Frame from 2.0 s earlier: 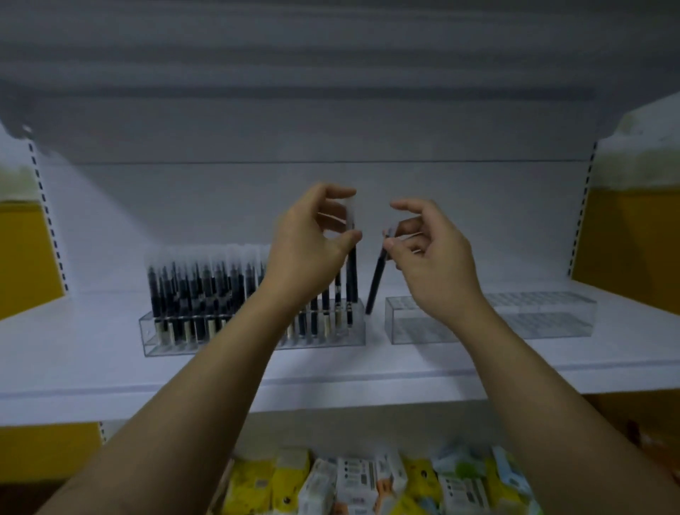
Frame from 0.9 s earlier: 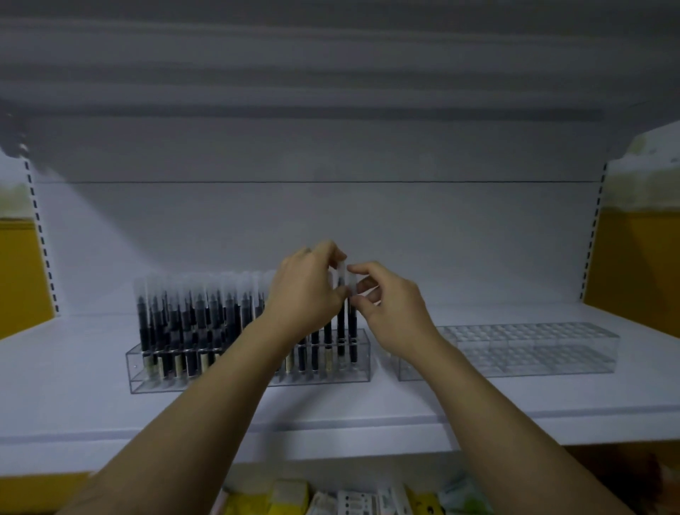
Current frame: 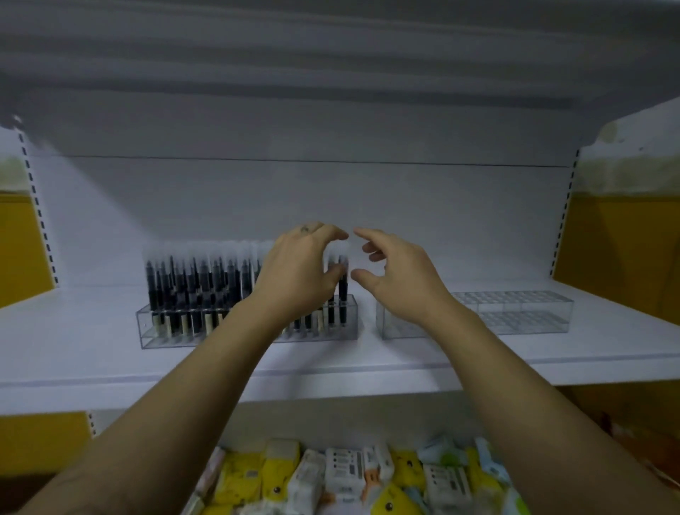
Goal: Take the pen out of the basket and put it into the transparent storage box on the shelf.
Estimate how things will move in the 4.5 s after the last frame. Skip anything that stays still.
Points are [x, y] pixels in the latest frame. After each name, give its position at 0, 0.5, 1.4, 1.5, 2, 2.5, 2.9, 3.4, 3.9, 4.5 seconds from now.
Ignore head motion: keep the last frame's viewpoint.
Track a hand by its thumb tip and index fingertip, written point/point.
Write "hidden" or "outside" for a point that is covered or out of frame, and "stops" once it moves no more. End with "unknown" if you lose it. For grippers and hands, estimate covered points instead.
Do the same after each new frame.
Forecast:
left hand: [347, 259]/[346, 229] [368, 440]/[369, 402] outside outside outside outside outside outside outside outside
right hand: [350, 267]/[355, 223] [381, 442]/[375, 396] outside outside outside outside outside outside outside outside

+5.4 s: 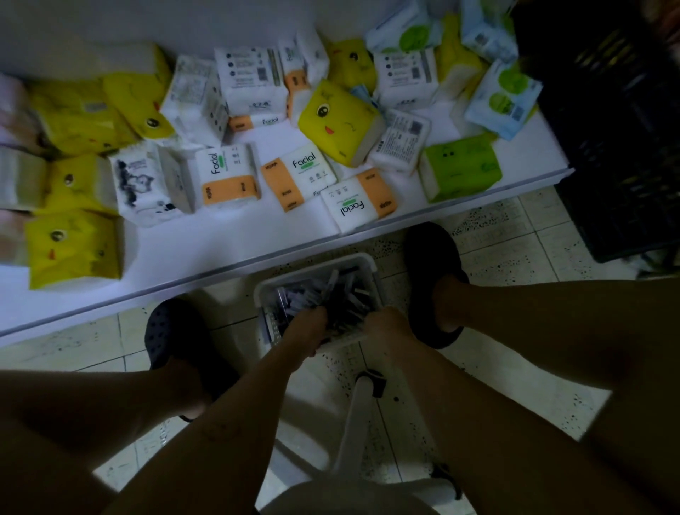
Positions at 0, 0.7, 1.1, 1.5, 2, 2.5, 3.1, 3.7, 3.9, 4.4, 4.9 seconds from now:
left hand: [326, 311]/[330, 326] [232, 217]/[257, 223] unknown
right hand: [372, 318]/[369, 324] [302, 229]/[284, 248] unknown

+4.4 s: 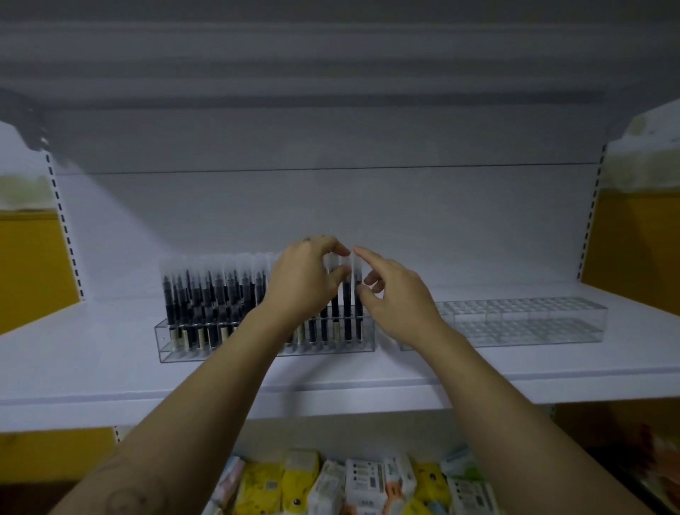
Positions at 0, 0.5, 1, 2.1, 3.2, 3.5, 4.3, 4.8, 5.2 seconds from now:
black pen with clear cap and beige end: hidden hidden hidden hidden hidden hidden outside outside [519, 467]
black pen with clear cap and beige end: hidden hidden hidden hidden hidden hidden outside outside [573, 467]
left hand: [349, 263]/[346, 248] [366, 304]/[362, 268] outside/[413, 482] outside outside outside outside outside [522, 482]/[549, 494]
right hand: [358, 280]/[356, 238] [373, 321]/[378, 265] outside/[424, 476] outside outside outside outside outside [581, 490]/outside

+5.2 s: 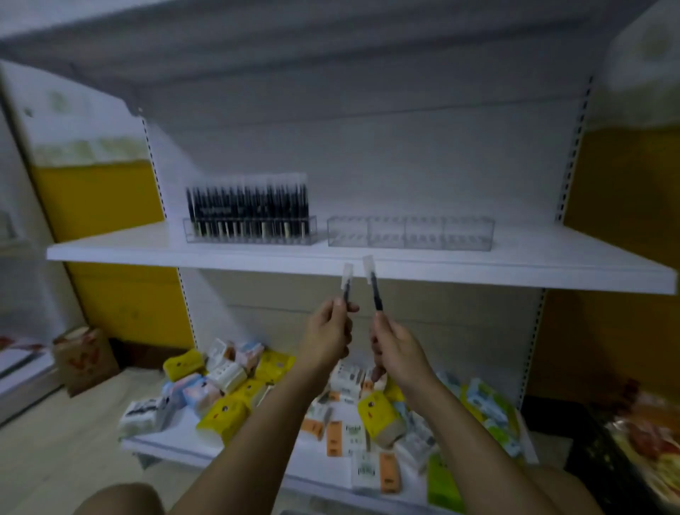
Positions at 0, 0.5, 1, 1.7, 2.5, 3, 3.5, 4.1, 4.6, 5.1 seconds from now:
black pen with clear cap and beige end: [345, 298] [345, 229] [337, 189] [337, 185] [340, 202] [339, 209] stops
black pen with clear cap and beige end: [377, 301] [391, 213] [369, 169] [356, 186] [351, 210] stops
left hand: [341, 303]/[357, 313] [349, 221]/[345, 195] [337, 163]/[330, 138] [337, 164]/[334, 143] [343, 182]/[342, 162] [340, 188]/[341, 173] [333, 197]/[330, 170] [318, 322]/[317, 302] [330, 478]/[320, 449] outside
right hand: [375, 312]/[371, 340] [388, 229]/[376, 218] [368, 173]/[361, 171] [348, 185]/[352, 179] [341, 207]/[349, 201] [348, 184]/[344, 172] [348, 190]/[350, 165] [334, 325]/[334, 306] [346, 488]/[351, 461] outside

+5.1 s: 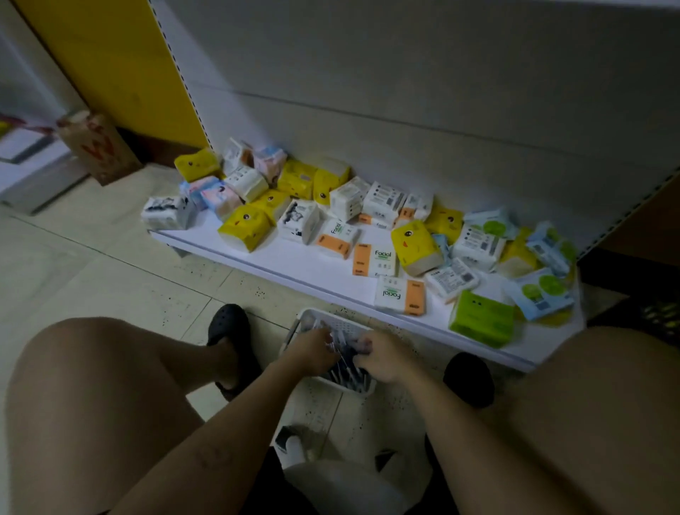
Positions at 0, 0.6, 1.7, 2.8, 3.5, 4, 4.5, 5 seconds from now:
black pen with clear cap and beige end: hidden hidden hidden [327, 322] [342, 181] outside outside outside
black pen with clear cap: hidden hidden hidden [352, 327] [387, 205] outside outside outside
left hand: [337, 352]/[330, 352] [343, 367]/[340, 369] [345, 361]/[341, 362] [333, 341]/[333, 330] [351, 193]/[359, 189] outside unknown
right hand: [353, 357]/[355, 351] [363, 371]/[362, 375] [350, 364]/[348, 368] [351, 328]/[342, 327] [381, 170]/[364, 188] outside unknown

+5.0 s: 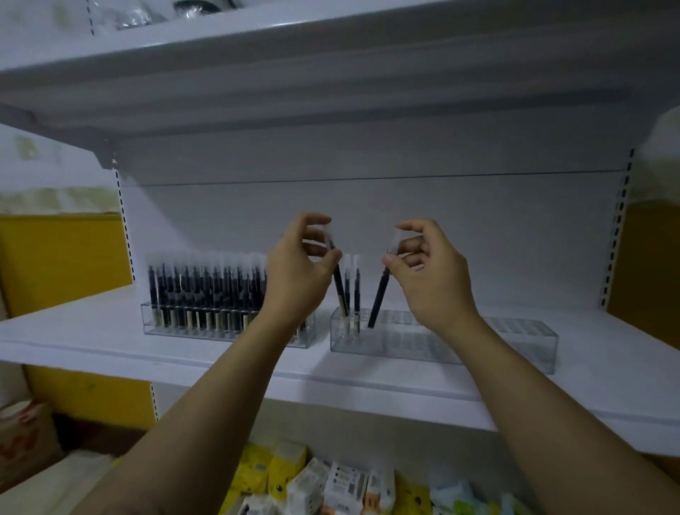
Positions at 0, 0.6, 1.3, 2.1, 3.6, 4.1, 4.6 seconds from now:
black pen with clear cap and beige end: [337, 274] [343, 296] [340, 297] [335, 325] hidden hidden hidden
black pen with clear cap: [384, 280] [356, 287] [352, 297] [347, 326] hidden hidden hidden
left hand: [340, 247]/[330, 220] [356, 276]/[350, 255] [347, 295]/[342, 246] [315, 503]/[309, 441] outside outside outside
right hand: [386, 251]/[396, 226] [357, 265]/[360, 242] [353, 279]/[349, 247] [321, 509]/[320, 442] outside outside outside

